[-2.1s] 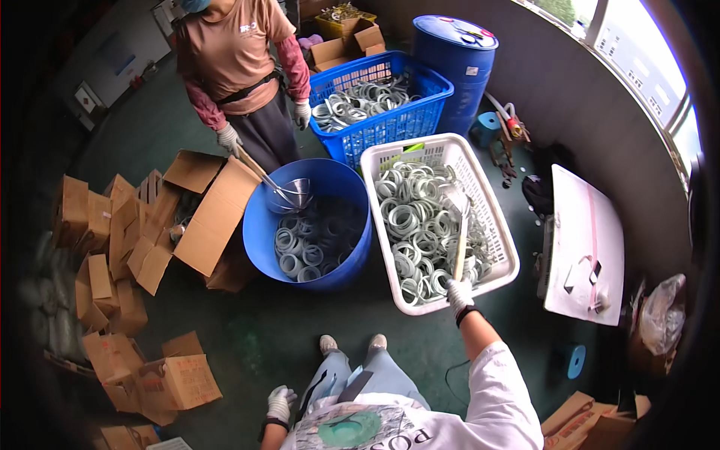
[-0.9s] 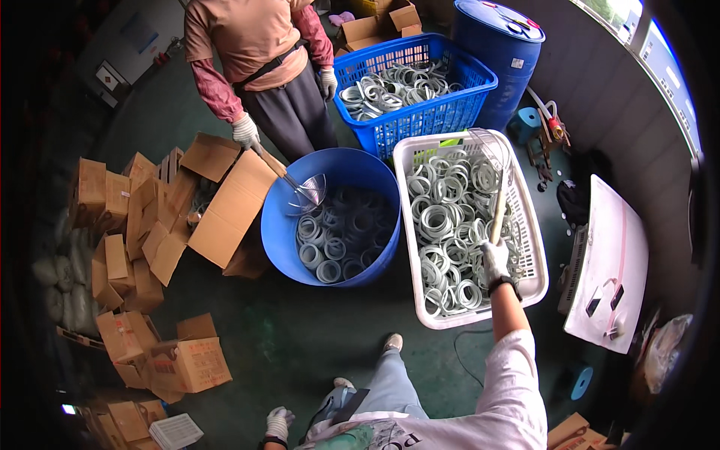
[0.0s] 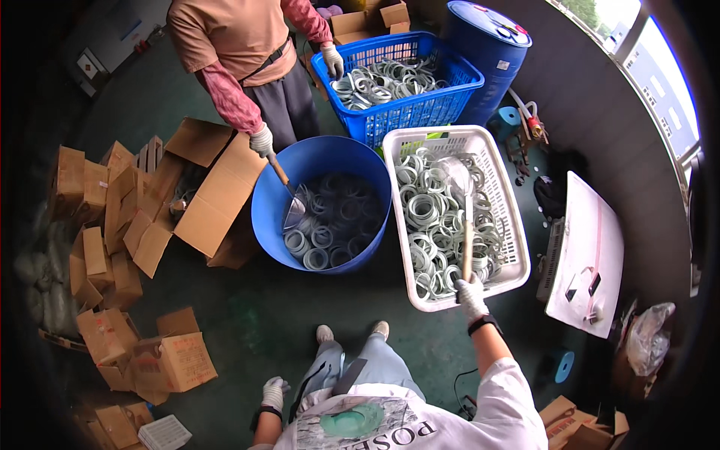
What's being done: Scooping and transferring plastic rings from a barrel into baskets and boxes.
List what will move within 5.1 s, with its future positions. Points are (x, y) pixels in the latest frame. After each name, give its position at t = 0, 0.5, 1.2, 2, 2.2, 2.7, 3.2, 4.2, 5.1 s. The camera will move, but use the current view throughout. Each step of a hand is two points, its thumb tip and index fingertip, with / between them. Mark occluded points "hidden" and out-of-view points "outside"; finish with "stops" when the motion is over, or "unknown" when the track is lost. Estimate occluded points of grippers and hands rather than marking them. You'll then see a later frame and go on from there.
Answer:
wire skimmer with wooden handle: (468, 209) (448, 253) (454, 217) (450, 232) (461, 219) (456, 220) (445, 205) (448, 215) (327, 256)
left hand: (280, 379)/(278, 376) (254, 351)/(256, 349) (254, 348)/(256, 347) (294, 319)/(293, 318) (291, 314)/(292, 312) (288, 339)/(288, 338) (295, 326)/(295, 325) (298, 316)/(299, 316) (257, 315)/(259, 316)
right hand: (458, 283)/(461, 274) (418, 323)/(421, 321) (430, 298)/(437, 290) (434, 282)/(434, 284) (454, 297)/(456, 296) (443, 265)/(445, 268) (439, 245)/(440, 250) (442, 292)/(444, 291) (345, 294)/(348, 293)

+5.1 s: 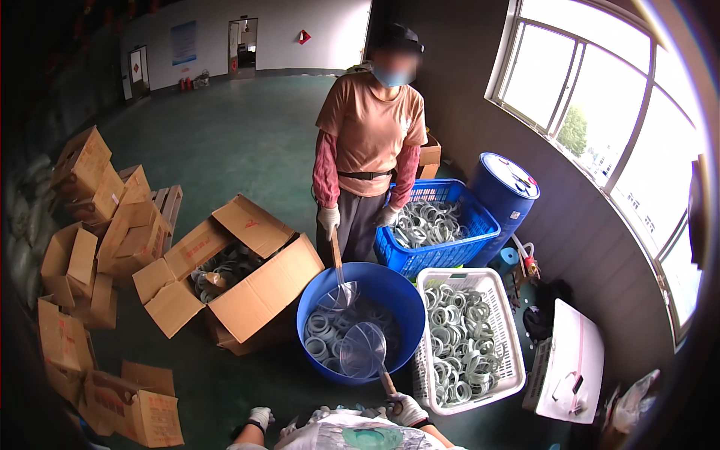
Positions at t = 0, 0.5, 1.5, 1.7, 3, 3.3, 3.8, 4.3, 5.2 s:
wire skimmer with wooden handle: (377, 366) (368, 374) stops
right hand: (392, 396)/(392, 396) (380, 405)/(383, 402) (374, 411)/(376, 393) (374, 413)/(375, 394) (374, 414)/(373, 394) (376, 414)/(376, 400) (375, 413)/(375, 397) (374, 413)/(375, 398) (377, 412)/(378, 392)

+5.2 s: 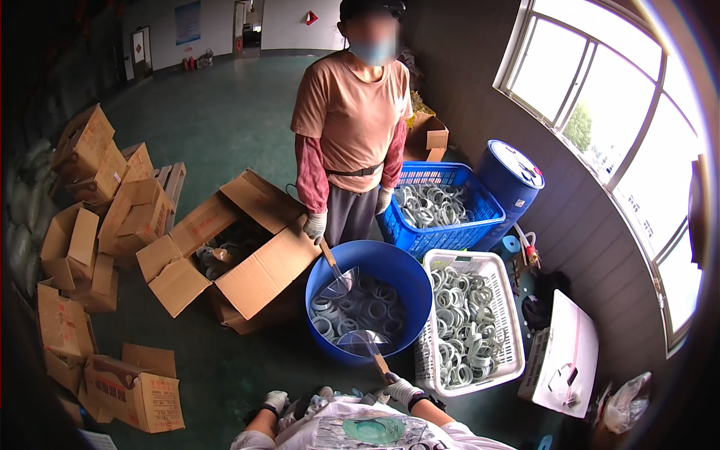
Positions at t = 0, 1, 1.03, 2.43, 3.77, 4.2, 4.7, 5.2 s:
left hand: (286, 392)/(286, 394) (285, 389)/(283, 391) (285, 390)/(283, 391) (284, 392)/(286, 392) (287, 393)/(290, 395) (286, 391)/(288, 392) (288, 399)/(287, 402) (339, 346)/(336, 344)
right hand: (384, 391)/(384, 371) (382, 390)/(384, 371) (382, 390)/(383, 373) (380, 390)/(382, 372) (379, 388)/(382, 372) (379, 390)/(382, 375) (379, 393)/(383, 376) (403, 390)/(402, 371)

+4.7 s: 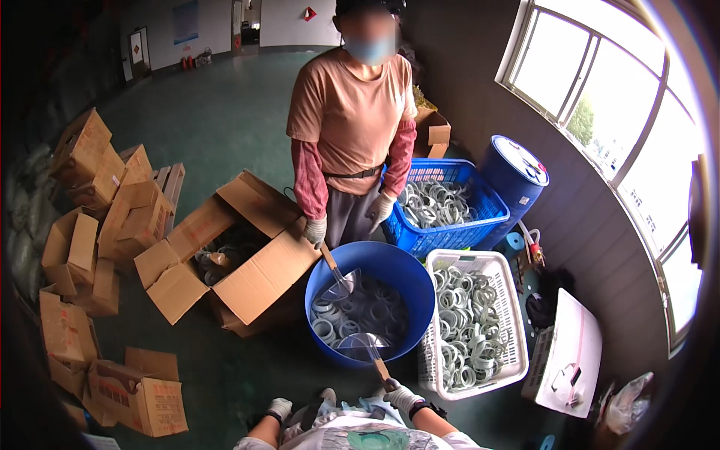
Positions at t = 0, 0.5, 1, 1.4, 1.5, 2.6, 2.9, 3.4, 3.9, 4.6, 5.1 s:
wire skimmer with wooden handle: (374, 354) (383, 345) (369, 336) (350, 331) (351, 330) (368, 330) (368, 330) (376, 336) (379, 339) (379, 329) (382, 329)
scoopful of pale plastic rings: hidden hidden hidden hidden hidden (382, 326) (385, 326) (392, 321) (395, 317) (397, 306) (396, 298)
left hand: (291, 403)/(290, 405) (341, 351)/(339, 348) (388, 349)/(381, 353) (354, 348)/(342, 345) (355, 350)/(342, 346) (365, 345)/(363, 349) (368, 341)/(363, 346) (368, 354)/(363, 355) (372, 359)/(367, 359) (375, 345)/(371, 346) (374, 351)/(370, 350)
right hand: (381, 399)/(386, 380) (406, 395)/(406, 376) (424, 365)/(413, 356) (378, 349)/(374, 343) (373, 349)/(371, 353) (360, 340)/(359, 343) (354, 333)/(351, 336) (353, 345)/(353, 349) (352, 356)/(352, 360) (354, 343)/(355, 346) (349, 353)/(352, 356)

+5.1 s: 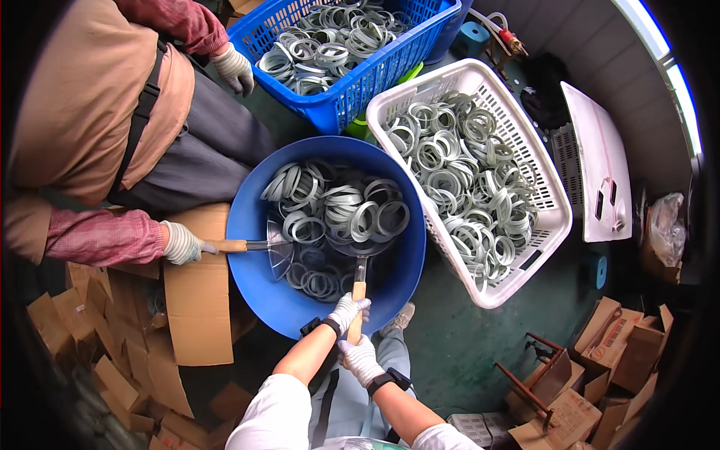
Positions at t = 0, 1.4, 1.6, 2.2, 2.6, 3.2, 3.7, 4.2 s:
wire skimmer with wooden handle: (361, 268) (391, 314) (409, 323) (420, 333) stops
scoopful of pale plastic rings: (354, 210) (351, 244) (359, 261) (362, 280) (359, 271) (358, 276) (355, 281) (369, 277)
left hand: (370, 301)/(365, 300) (424, 335)/(421, 337) (440, 333)/(439, 336) (448, 329)/(448, 333) (447, 323)/(448, 328) (445, 324)/(447, 330) (443, 327)/(443, 331) (445, 331)/(446, 335)
right hand: (339, 341)/(345, 337) (426, 393)/(429, 380) (451, 393)/(453, 379) (470, 385)/(471, 369) (471, 384)/(471, 367) (472, 385)/(471, 366) (469, 384)/(468, 367) (468, 389)/(467, 373)

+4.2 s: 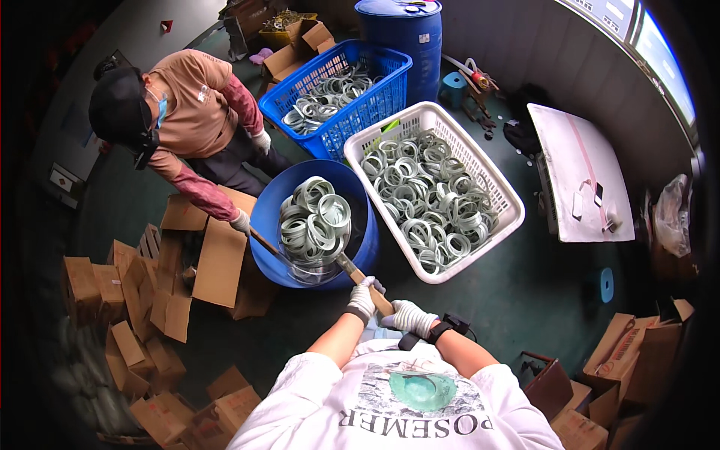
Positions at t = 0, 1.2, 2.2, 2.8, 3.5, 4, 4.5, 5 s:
wire skimmer with wooden handle: (343, 261) (392, 228) (311, 277) (300, 282) (307, 283) (306, 287) (293, 281) (274, 253)
scoopful of pale plastic rings: (314, 219) (417, 186) hidden hidden hidden hidden hidden hidden
pale plastic ring: hidden (402, 191) (308, 235) (298, 246) (297, 246) (293, 246) (288, 245) hidden
left hand: (372, 276)/(374, 281) (408, 261)/(397, 254) (356, 297)/(355, 296) (339, 291)/(340, 292) (346, 287)/(346, 288) (345, 291)/(342, 292) (327, 288)/(328, 290) (297, 273)/(296, 276)
right hand: (383, 323)/(389, 316) (409, 298)/(404, 298) (365, 324)/(364, 323) (336, 307)/(341, 310) (351, 304)/(354, 308) (353, 311)/(355, 312) (335, 302)/(339, 307) (286, 282)/(286, 286)

